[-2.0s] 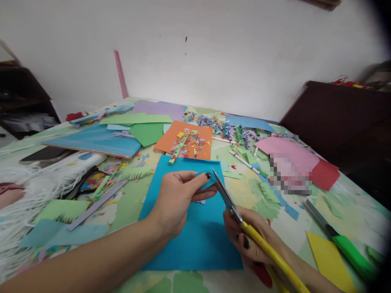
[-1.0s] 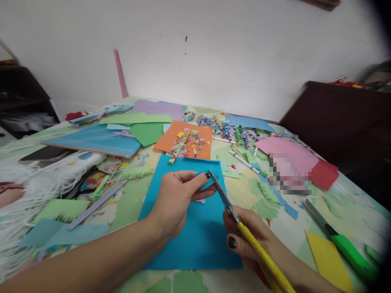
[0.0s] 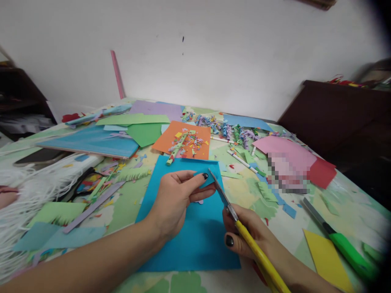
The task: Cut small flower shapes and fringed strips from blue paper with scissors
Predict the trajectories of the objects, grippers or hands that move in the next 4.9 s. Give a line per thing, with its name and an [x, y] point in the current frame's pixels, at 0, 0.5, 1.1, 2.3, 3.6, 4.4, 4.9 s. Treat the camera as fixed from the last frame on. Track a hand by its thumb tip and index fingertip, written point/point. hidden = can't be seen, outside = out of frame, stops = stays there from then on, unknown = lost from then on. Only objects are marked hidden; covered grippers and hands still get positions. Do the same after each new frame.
right hand: [224, 237]/[239, 236] [228, 245]/[238, 237] [229, 235]/[236, 236] [224, 236]/[234, 237] [228, 233]/[231, 235] [226, 233]/[233, 236] [222, 241]/[236, 236]

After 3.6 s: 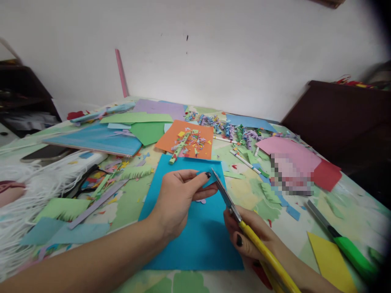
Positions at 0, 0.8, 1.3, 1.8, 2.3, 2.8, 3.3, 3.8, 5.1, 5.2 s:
right hand: [232, 234]/[234, 235] [230, 234]/[236, 237] [227, 242]/[239, 237] [235, 237]/[239, 238] [234, 234]/[236, 238] [229, 235]/[237, 238] stops

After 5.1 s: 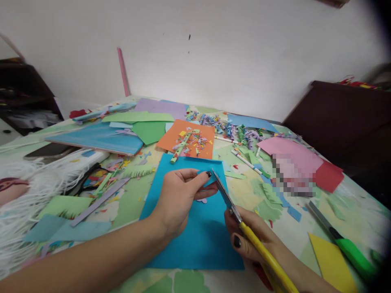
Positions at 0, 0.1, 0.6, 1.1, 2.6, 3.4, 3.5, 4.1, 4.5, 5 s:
yellow-handled scissors: [243, 226] [243, 226] [243, 227] [245, 226] [242, 228] [244, 227] [244, 227] [254, 230] [257, 229] [272, 218]
small blue paper piece: [210, 181] [210, 181] [210, 180] [211, 181] [210, 181] [211, 179] [211, 179] [216, 178] [212, 174] [218, 128]
left hand: [215, 171]/[212, 177] [215, 171]/[212, 177] [215, 172]/[212, 178] [215, 172]/[212, 177] [214, 171]/[212, 177] [213, 172]/[210, 175] [213, 172]/[210, 175] [219, 170]/[211, 173] [216, 167]/[207, 171] [219, 125]/[214, 130]
right hand: [230, 234]/[238, 236] [229, 235]/[237, 236] [227, 236]/[235, 237] [230, 235]/[237, 235] [226, 237]/[237, 238] [229, 236]/[239, 237] [229, 235]/[238, 235] [242, 254]/[247, 239] [261, 246]/[239, 231] [272, 240]/[240, 227]

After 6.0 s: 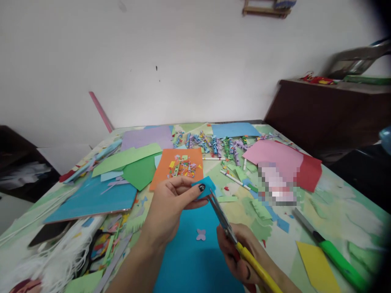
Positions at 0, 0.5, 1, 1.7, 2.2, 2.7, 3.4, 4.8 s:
yellow-handled scissors: [239, 247] [238, 241] [235, 238] [234, 239] [232, 238] stops
right hand: [242, 270]/[234, 254] [231, 257]/[231, 249] [231, 251]/[231, 246] [226, 252]/[231, 247] [224, 251]/[230, 246] [222, 250]/[230, 247] [224, 246]/[230, 244] [221, 247]/[229, 245]

